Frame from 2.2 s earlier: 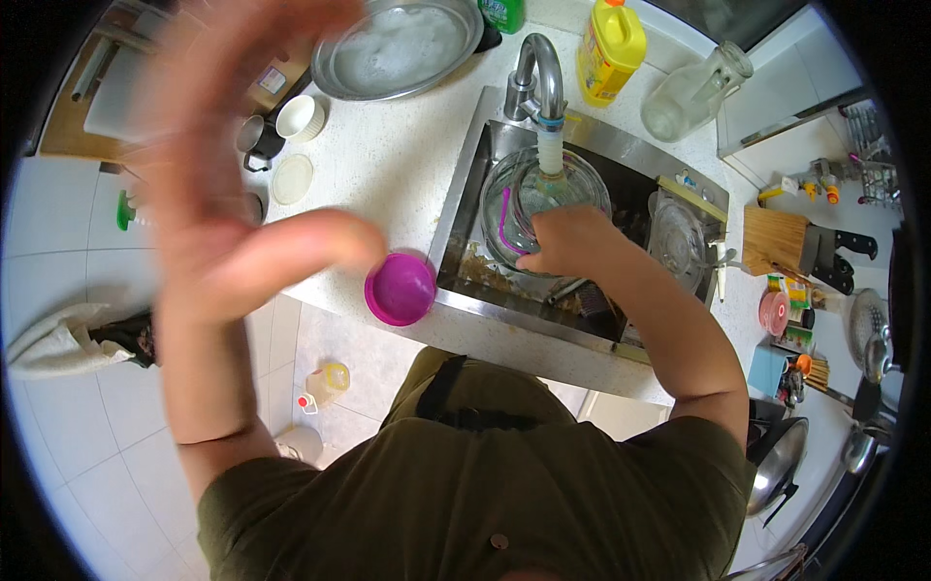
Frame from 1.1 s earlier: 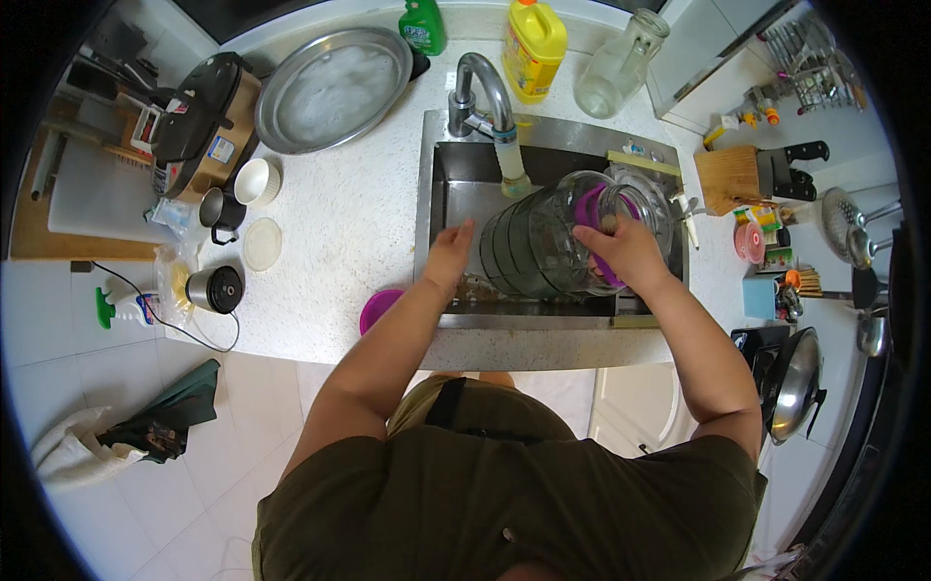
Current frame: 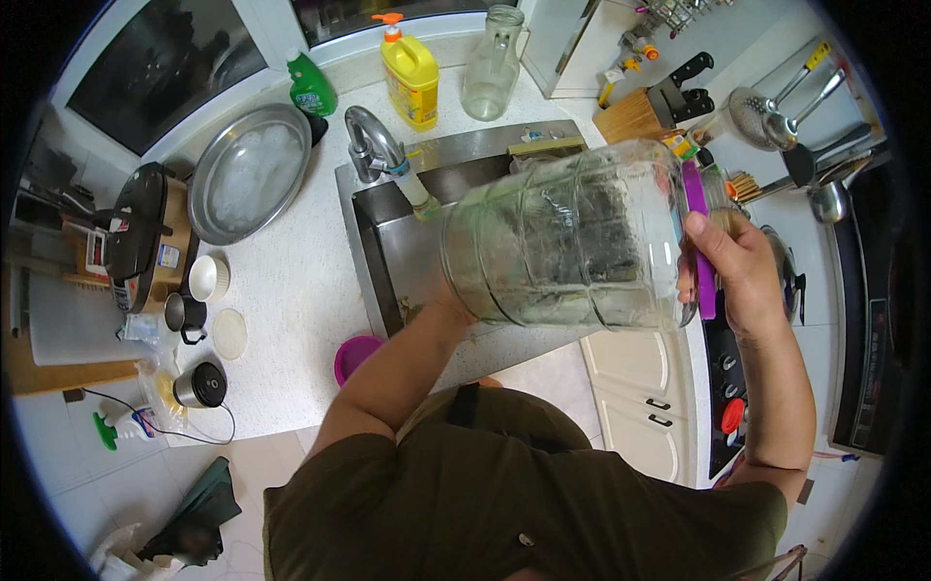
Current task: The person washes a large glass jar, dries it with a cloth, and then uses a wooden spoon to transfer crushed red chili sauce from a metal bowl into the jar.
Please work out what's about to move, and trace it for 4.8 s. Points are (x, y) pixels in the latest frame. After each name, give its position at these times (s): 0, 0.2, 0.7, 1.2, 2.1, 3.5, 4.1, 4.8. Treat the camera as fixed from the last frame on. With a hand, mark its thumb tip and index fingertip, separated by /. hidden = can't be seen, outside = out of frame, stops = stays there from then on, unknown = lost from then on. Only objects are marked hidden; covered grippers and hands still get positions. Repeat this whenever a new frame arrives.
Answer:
large glass jar with purple handle: (575, 240) (586, 210) (556, 181) (522, 185) (211, 306) (175, 292) (167, 263) (143, 201)
left hand: (502, 218)/(534, 211) (508, 219)/(521, 205) (486, 180)/(525, 167) (431, 195)/(476, 169) (200, 392)/(212, 351) (111, 356)/(134, 329) (79, 296)/(114, 282) (59, 180)/(69, 199)
right hand: (687, 215)/(692, 241) (701, 169)/(707, 205) (649, 122)/(671, 158) (569, 55)/(639, 117) (144, 205)/(188, 218) (212, 163)/(207, 182) (233, 164)/(223, 179) (256, 154)/(236, 164)

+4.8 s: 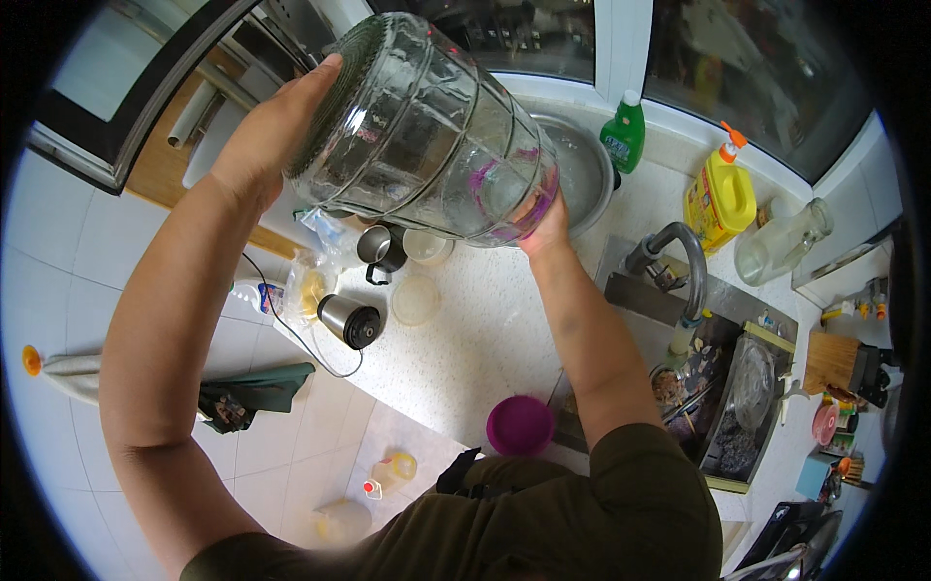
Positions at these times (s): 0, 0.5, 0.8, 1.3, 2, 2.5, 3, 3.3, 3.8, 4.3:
large glass jar with purple handle: (422, 138) (470, 104) (521, 80) (560, 75) (470, 142) (503, 317) (663, 566) outside outside outside
left hand: (341, 52)/(335, 75) outside outside outside (222, 27)/(267, 17) (380, 292)/(431, 250) (615, 473)/(632, 478) outside outside outside
right hand: (551, 170)/(524, 163) (561, 162)/(547, 180) (560, 158)/(551, 176) (570, 159)/(562, 178) (667, 250)/(639, 253) (596, 549)/(604, 491) outside unknown

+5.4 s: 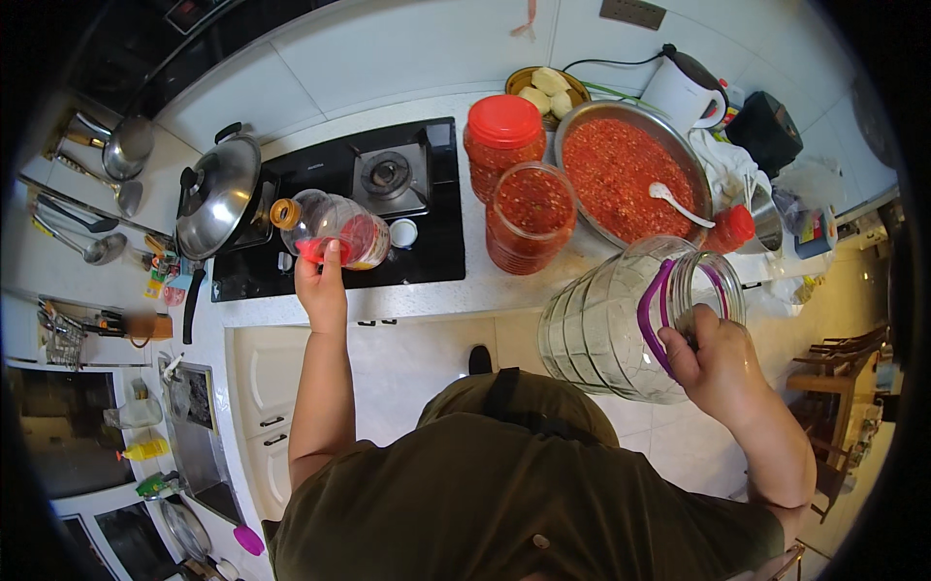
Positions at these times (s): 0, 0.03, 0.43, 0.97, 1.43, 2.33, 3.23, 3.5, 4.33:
large glass jar with purple handle: (637, 320) (634, 318) (614, 311) (605, 275) (615, 274) (604, 255) (569, 219) (573, 225) (585, 238)
plastic oil bottle with red handle: (335, 229) (332, 227) (300, 179) (291, 167) (300, 161) stops
open plastic jar of chili sauce: (529, 218) (529, 218) (529, 218) (529, 218) (529, 218) (523, 193) (515, 149) stops
left hand: (333, 242)/(334, 241) (328, 238)/(329, 238) (299, 183)/(299, 187) (300, 167)/(295, 172) (452, 272)/(427, 217) (521, 252)/(491, 185) (506, 206)/(484, 160) (471, 276)/(445, 209) (590, 294)/(494, 195)
right hand: (666, 338)/(694, 333) (663, 335)/(691, 330) (654, 317)/(679, 318) (637, 292)/(663, 294) (629, 300)/(654, 300) (578, 296)/(612, 300) (513, 259)/(536, 254) (503, 258)/(529, 253) (679, 219)/(678, 219)

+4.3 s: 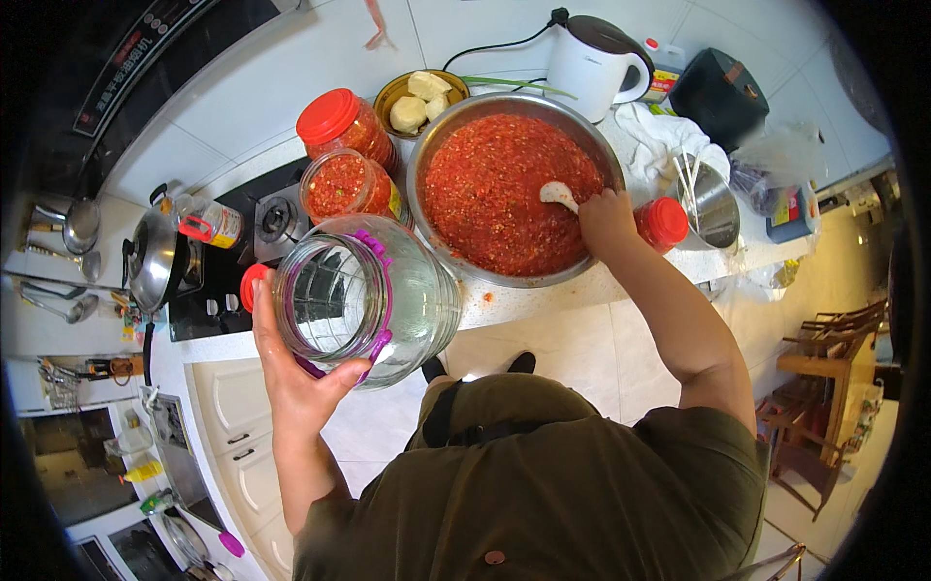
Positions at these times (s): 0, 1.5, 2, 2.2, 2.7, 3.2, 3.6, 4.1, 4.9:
large glass jar with purple handle: (367, 301) (379, 290) (377, 288) (380, 285) (374, 289) (363, 295) stops
white spoon: (561, 196) (544, 190) (450, 207) (384, 238) (538, 187) (502, 223) (516, 222) (539, 220) (550, 225)
left hand: (369, 364)/(262, 282) (409, 342)/(289, 268) (405, 331)/(290, 258) (406, 328)/(292, 255) (392, 341)/(289, 268) (377, 363)/(295, 288) (366, 369)/(261, 271) (369, 412)/(324, 350) (374, 353)/(333, 350)
right hand: (589, 218)/(591, 218) (561, 197)/(559, 211) (517, 244)/(507, 242) (483, 294)/(457, 264) (562, 226)/(560, 220) (505, 223)/(506, 223) (526, 224)/(522, 227) (551, 223)/(546, 227) (563, 233)/(554, 233)

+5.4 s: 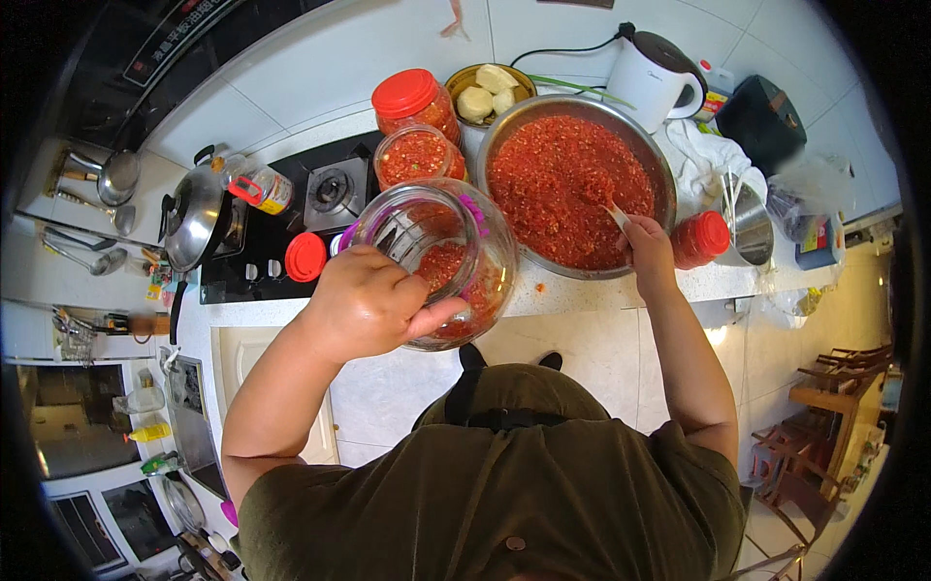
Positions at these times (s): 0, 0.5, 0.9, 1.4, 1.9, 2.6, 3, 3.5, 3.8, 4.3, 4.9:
large glass jar with purple handle: (433, 263) (464, 249) (446, 255) (453, 263) (471, 262) (453, 248) (450, 222) (456, 236) (464, 245) (464, 257) (453, 260)
white spoon: (612, 212) (610, 171) (478, 202) (470, 216) (463, 236) (421, 209) (422, 174) (459, 185) (512, 202) (515, 214) (507, 206)
left hand: (450, 306)/(402, 307) (496, 286)/(453, 275) (475, 282)/(431, 250) (386, 259)/(363, 231) (398, 283)/(434, 277) (392, 267)/(425, 253) (395, 249)/(429, 244) (376, 260)/(409, 258) (364, 259)/(394, 266) (348, 274)/(371, 270) (335, 299)/(362, 295)
right hand: (626, 222)/(618, 219) (651, 199)/(634, 194) (574, 282)/(553, 243) (561, 251)/(536, 226) (512, 239)/(506, 222) (465, 216)/(467, 202) (465, 171)/(474, 170) (499, 189)/(505, 193) (553, 210)/(552, 212) (562, 232)/(557, 230) (551, 219)/(548, 222)

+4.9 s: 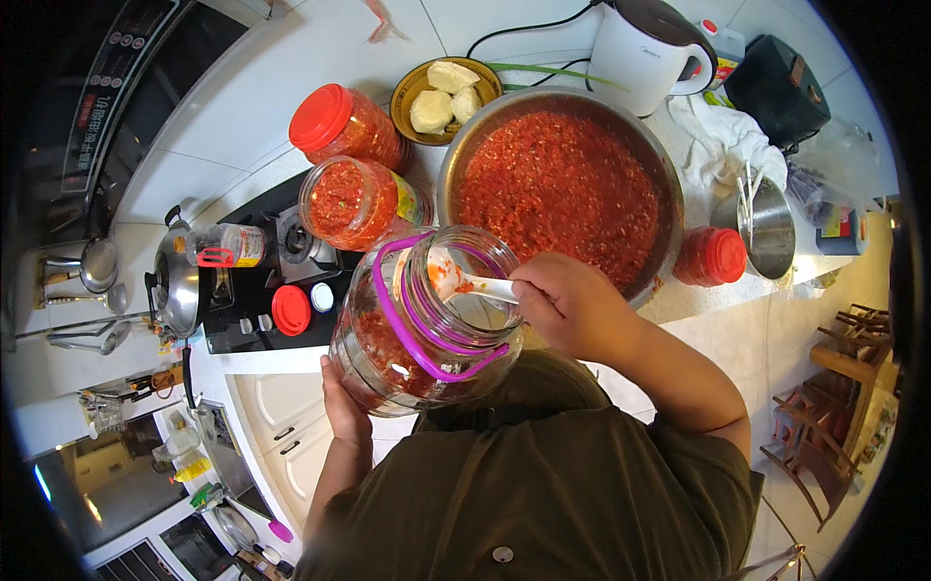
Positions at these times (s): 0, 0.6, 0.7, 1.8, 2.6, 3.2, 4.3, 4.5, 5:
white spoon: (465, 280) (538, 192) (519, 215) (478, 258) (542, 208) (475, 267) (563, 222) (567, 220) (586, 163)
right hand: (519, 291)/(518, 290) (572, 227)/(577, 225) (552, 242)/(556, 241) (571, 324)/(549, 291) (571, 216)/(566, 220) (559, 339)/(533, 304) (588, 239)/(581, 236) (605, 271)/(601, 251) (629, 225)/(624, 206)

